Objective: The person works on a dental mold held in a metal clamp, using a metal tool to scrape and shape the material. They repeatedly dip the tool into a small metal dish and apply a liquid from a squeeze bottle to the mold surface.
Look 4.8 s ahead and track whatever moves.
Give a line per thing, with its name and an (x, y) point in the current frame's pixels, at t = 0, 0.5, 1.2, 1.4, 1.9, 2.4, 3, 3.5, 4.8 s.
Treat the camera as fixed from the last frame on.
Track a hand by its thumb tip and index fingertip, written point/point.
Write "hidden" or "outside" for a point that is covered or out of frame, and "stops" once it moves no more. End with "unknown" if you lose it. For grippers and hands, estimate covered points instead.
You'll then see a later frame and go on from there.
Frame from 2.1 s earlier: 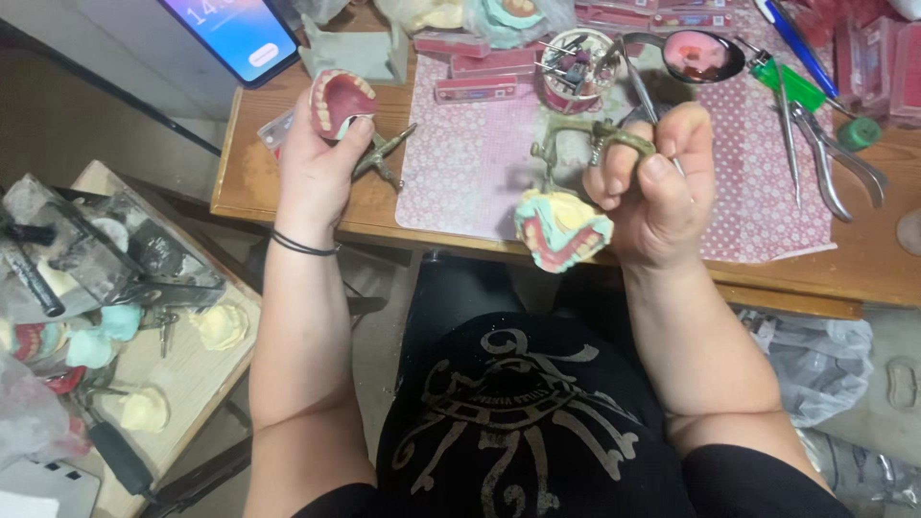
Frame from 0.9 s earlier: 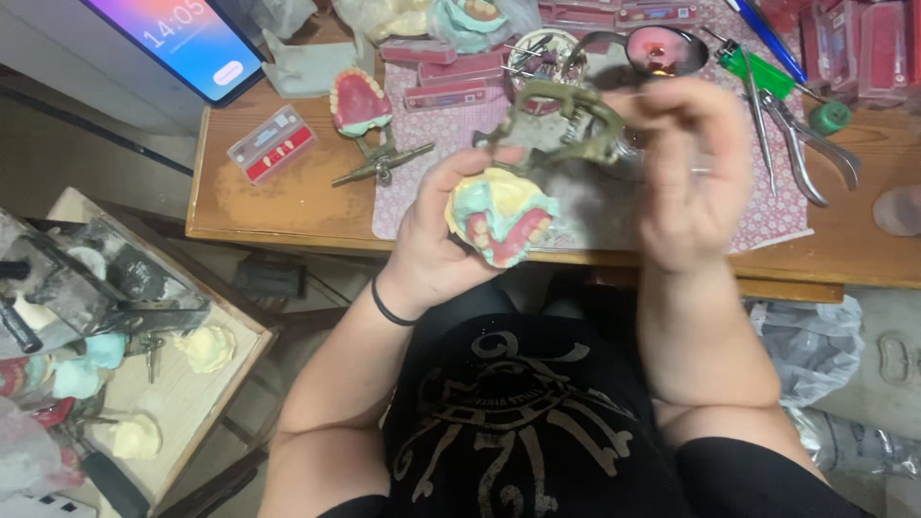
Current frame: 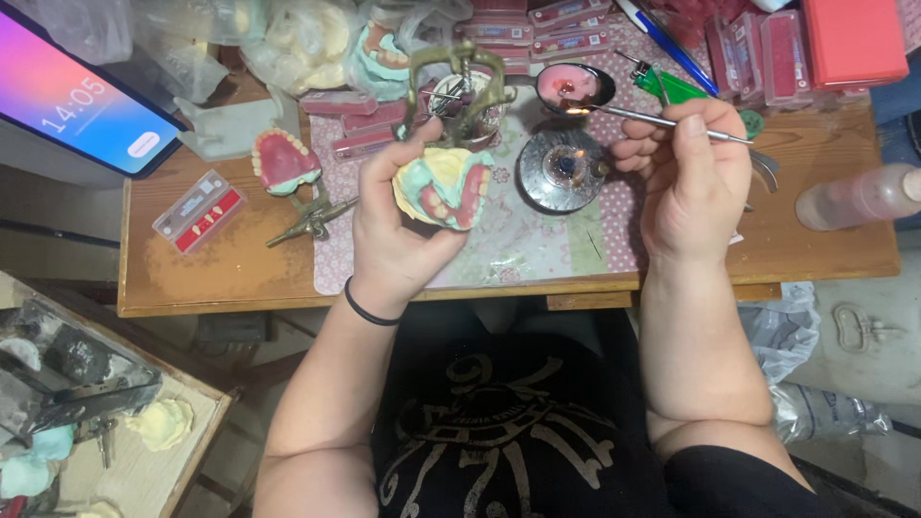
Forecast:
lower dental mold in a brass articulator clamp: (445, 176) (460, 197) (458, 200) (455, 199) (454, 202) (450, 197) (455, 194) stops
thin metal wax carving tool: (671, 124) (650, 170) (589, 217) (593, 226) (596, 224) (675, 152) (645, 166) (576, 230) (665, 130)
left hand: (478, 205)/(418, 150) (460, 238)/(434, 165) (469, 239)/(435, 168) (478, 235)/(431, 169) (475, 237)/(431, 171) (473, 237)/(422, 170) (457, 227)/(425, 171) stops
right hand: (691, 115)/(676, 115) (673, 165)/(657, 163) (608, 228)/(601, 218) (602, 236)/(594, 227) (613, 237)/(605, 227) (695, 145)/(666, 140) (667, 158)/(643, 156) (593, 241)/(573, 232) (690, 121)/(670, 122)

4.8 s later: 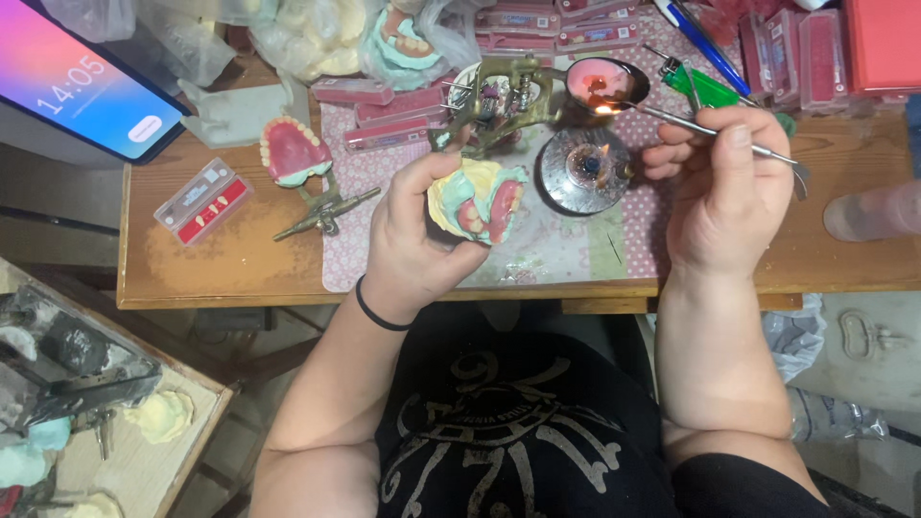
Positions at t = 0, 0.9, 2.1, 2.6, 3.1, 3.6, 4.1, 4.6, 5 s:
thin metal wax carving tool: (705, 131) (607, 223) (608, 236) (692, 141) (606, 237) (594, 252) (590, 246) (596, 220) (588, 230)
left hand: (480, 227)/(449, 161) (480, 228)/(462, 162) (473, 230)/(453, 165) (482, 231)/(444, 162) (492, 228)/(445, 165) (499, 223)/(438, 166) (492, 230)/(438, 170) (477, 228)/(451, 164) (477, 216)/(462, 165)
right hand: (735, 122)/(710, 122) (615, 234)/(590, 220) (630, 252)/(602, 240) (716, 131)/(696, 131) (621, 253)/(592, 237) (616, 270)/(588, 256) (614, 267)/(582, 246) (616, 234)/(589, 219) (601, 240)/(576, 227)

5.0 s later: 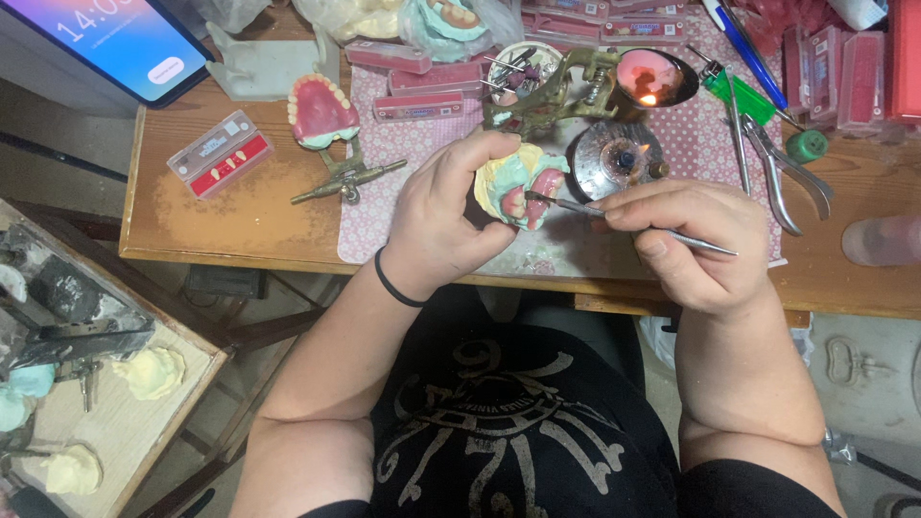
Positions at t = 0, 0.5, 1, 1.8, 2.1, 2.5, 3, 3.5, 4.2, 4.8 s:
lower dental mold in a brass articulator clamp: (521, 176) (519, 177) (512, 171) (502, 165) (489, 163) (492, 159) (492, 164) (495, 168) (503, 155) (507, 158)
thin metal wax carving tool: (630, 224) (640, 226) (729, 183) (738, 196) (719, 193) (715, 197) (714, 191) (717, 192) (723, 193) (727, 195)
left hand: (512, 199)/(506, 145) (507, 214)/(504, 144) (519, 209)/(490, 140) (532, 196)/(426, 78) (520, 198)/(439, 100) (509, 216)/(445, 112) (515, 207)/(468, 112) (529, 215)/(466, 136) (534, 191)/(460, 107) (534, 201)/(470, 115)
right hand: (645, 235)/(616, 220) (651, 236)/(625, 226) (759, 196)/(722, 176) (757, 196)/(720, 181) (731, 185)/(717, 187) (726, 183)/(713, 188) (729, 179)/(715, 185) stops

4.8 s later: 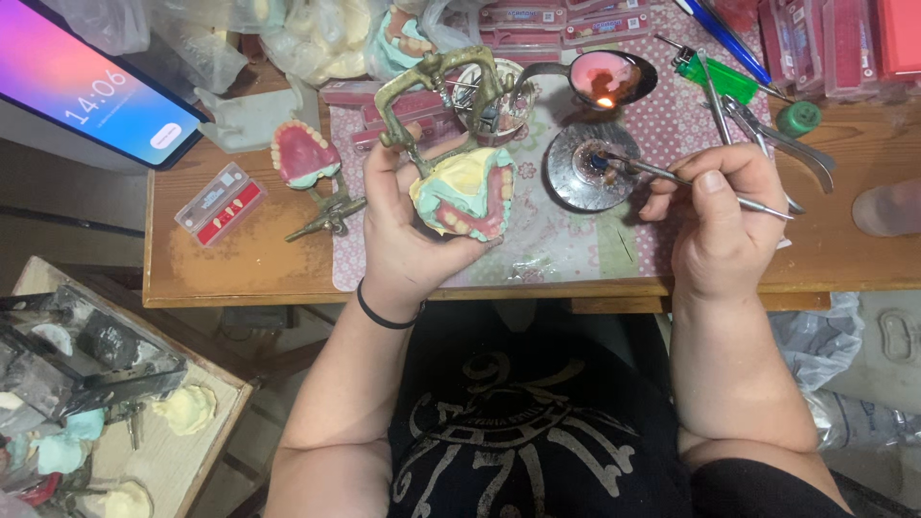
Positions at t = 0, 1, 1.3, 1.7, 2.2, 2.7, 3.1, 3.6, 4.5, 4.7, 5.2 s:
lower dental mold in a brass articulator clamp: (465, 178) (463, 185) (465, 187) (466, 185) (468, 186) (469, 190) (469, 190) (469, 190) (475, 191) stops
thin metal wax carving tool: (698, 186) (597, 249) (599, 252) (743, 119) (726, 124) (578, 231) (585, 229) (586, 233) (586, 250) (589, 245) (589, 265)
left hand: (500, 216)/(422, 144) (491, 224)/(412, 140) (499, 242)/(410, 139) (478, 222)/(410, 132) (499, 243)/(423, 149) (494, 255)/(428, 145) (496, 251)/(428, 146) (495, 252)/(429, 150) (494, 241)/(428, 134) (494, 231)/(437, 135) (487, 231)/(452, 133)
right hand: (702, 172)/(691, 173) (608, 256)/(583, 245) (607, 261)/(585, 248) (754, 107)/(740, 105) (752, 108)/(725, 112) (602, 221)/(581, 222) (607, 218)/(590, 220) (608, 229)/(585, 228) (596, 262)/(578, 243) (595, 255)/(581, 240) (590, 271)/(575, 258)

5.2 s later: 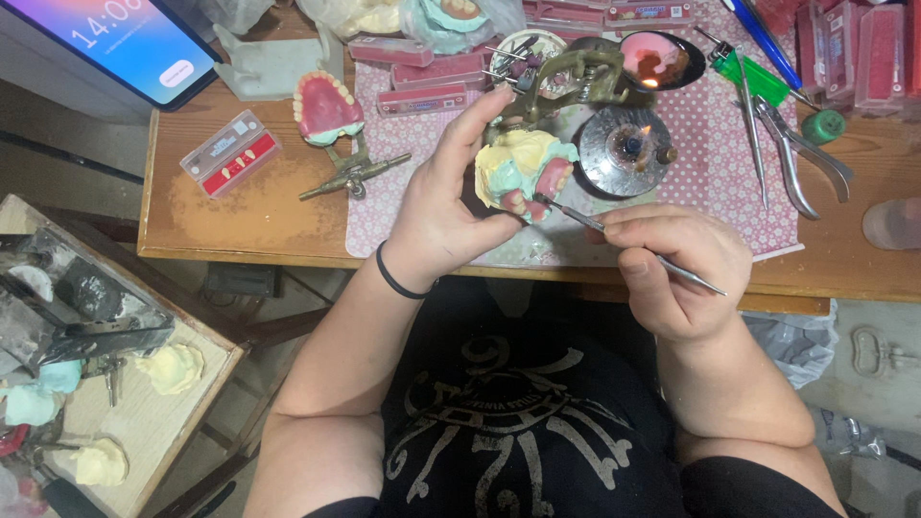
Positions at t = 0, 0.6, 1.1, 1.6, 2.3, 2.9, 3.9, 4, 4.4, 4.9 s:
lower dental mold in a brass articulator clamp: (524, 163) (525, 163) (519, 158) (502, 148) (525, 157) (528, 158) (518, 149) stops
thin metal wax carving tool: (630, 245) (630, 236) (781, 168) (773, 115) (689, 158) (656, 176) (773, 98) (777, 98) (661, 184) (643, 224)
left hand: (521, 205)/(502, 96) (523, 208)/(509, 98) (512, 197)/(494, 94) (517, 195)/(455, 91) (531, 204)/(504, 103) (534, 206)/(511, 99) (530, 202)/(486, 94) (530, 203)/(481, 93) (524, 203)/(491, 101) (523, 204)/(492, 105)
right hand: (633, 250)/(614, 237) (625, 239)/(611, 228) (800, 160)/(763, 143) (799, 99)/(775, 105) (703, 150)/(683, 149) (635, 169)/(629, 166) (810, 78)/(774, 88) (813, 82)/(781, 88) (662, 180)/(645, 181) (618, 227)/(609, 211)

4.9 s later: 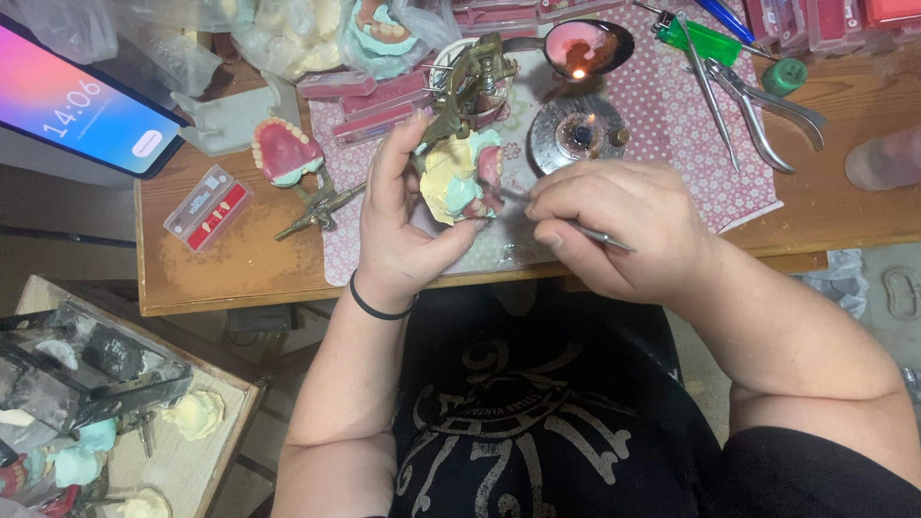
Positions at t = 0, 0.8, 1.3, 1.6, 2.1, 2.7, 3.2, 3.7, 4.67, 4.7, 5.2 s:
lower dental mold in a brass articulator clamp: (459, 165) (454, 161) (454, 161) (450, 162) (436, 159) (430, 161) (417, 163) (411, 188) (441, 196) (444, 195) (433, 220)
thin metal wax carving tool: (567, 222) (705, 85) (566, 221) (569, 222) (585, 199) (581, 190) (669, 135) (671, 139) (681, 147) stops
left hand: (474, 214)/(417, 127) (465, 211)/(408, 125) (462, 207)/(415, 132) (467, 204)/(408, 134) (467, 204)/(367, 115) (452, 197)/(367, 121) (442, 233)/(355, 100) (402, 246)/(393, 154) (421, 258)/(391, 179) (424, 257)/(391, 170) (457, 257)/(358, 207)
right hand: (540, 229)/(537, 213) (712, 63)/(697, 70) (561, 229)/(553, 219) (566, 229)/(557, 218) (615, 192)/(594, 192) (603, 190)/(585, 183) (691, 120)/(671, 128) (688, 121)/(669, 131) (716, 124)/(689, 142) stops

